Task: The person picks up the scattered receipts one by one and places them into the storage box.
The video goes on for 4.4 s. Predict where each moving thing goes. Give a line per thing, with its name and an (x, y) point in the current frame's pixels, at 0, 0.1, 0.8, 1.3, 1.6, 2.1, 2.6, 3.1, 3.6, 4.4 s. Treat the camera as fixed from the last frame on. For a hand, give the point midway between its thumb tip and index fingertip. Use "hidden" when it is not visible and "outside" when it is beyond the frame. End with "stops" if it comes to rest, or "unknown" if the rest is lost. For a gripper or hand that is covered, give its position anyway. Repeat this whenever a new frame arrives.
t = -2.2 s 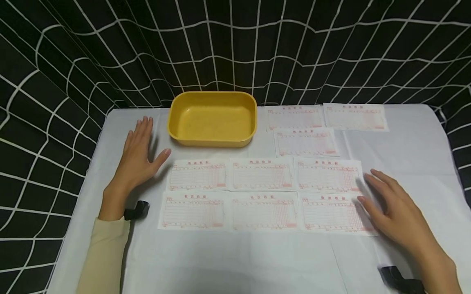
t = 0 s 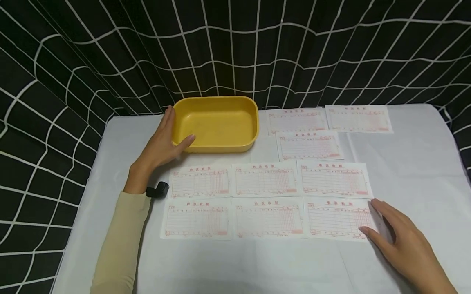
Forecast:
white receipt with red print: (342, 219) (342, 218) (347, 217) (349, 216) (354, 211) (354, 184) (308, 145) (260, 125) (229, 120) (209, 132)
right hand: (366, 207) (366, 207) (374, 214) (377, 217) (383, 212) (390, 185) (342, 145) (294, 123) (262, 116) (300, 133)

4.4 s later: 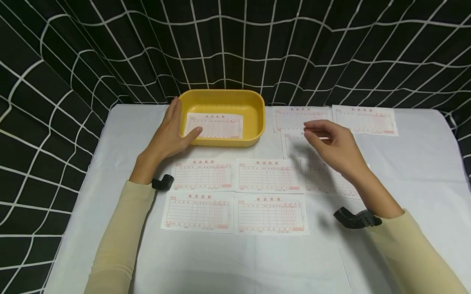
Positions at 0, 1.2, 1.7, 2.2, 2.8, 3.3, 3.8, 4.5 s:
white receipt with red print: (331, 179) (331, 179) (337, 178) (337, 178) (339, 177) (343, 176) (350, 167) (315, 130)
right hand: (307, 131) (350, 169) (353, 172) (354, 172) (359, 174) (365, 181) (379, 173) (348, 134)

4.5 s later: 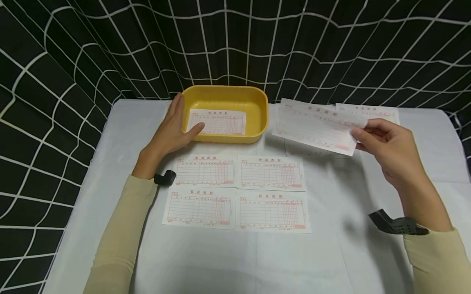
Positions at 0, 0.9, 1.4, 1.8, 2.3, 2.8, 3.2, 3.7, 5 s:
white receipt with red print: (319, 127) (235, 114) (229, 117) stops
right hand: (352, 133) (269, 113) (266, 112) (282, 109) (299, 139) (297, 164) (293, 168) stops

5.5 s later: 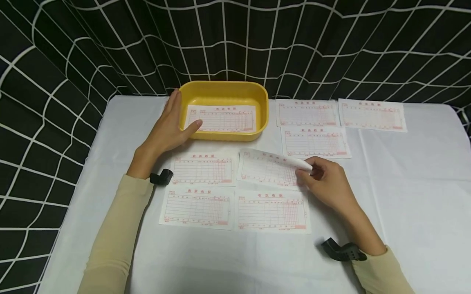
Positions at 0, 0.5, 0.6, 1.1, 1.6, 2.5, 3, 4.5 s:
white receipt with red print: (273, 169) (281, 158) (282, 152) (265, 120) (233, 112) (215, 122) stops
right hand: (303, 169) (314, 157) (315, 153) (303, 122) (267, 110) (245, 108) (267, 151) (296, 202)

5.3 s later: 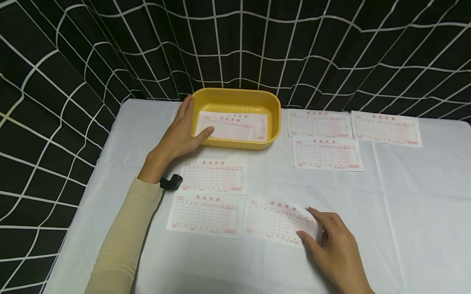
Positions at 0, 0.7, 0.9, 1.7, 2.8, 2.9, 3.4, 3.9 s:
white receipt with red print: (281, 221) (281, 218) (284, 213) (284, 193) (257, 121) (253, 120) (237, 121) (234, 131)
right hand: (307, 214) (311, 217) (313, 215) (319, 185) (291, 116) (287, 115) (268, 114) (269, 111)

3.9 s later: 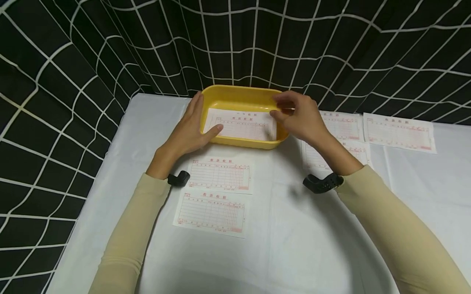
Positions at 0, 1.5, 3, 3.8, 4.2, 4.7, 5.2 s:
white receipt with red print: (220, 176) (220, 176) (219, 173) (239, 169) (253, 164) (265, 126) (254, 113)
right hand: (280, 111) (253, 166) (250, 173) (273, 172) (289, 159) (305, 125) (290, 111)

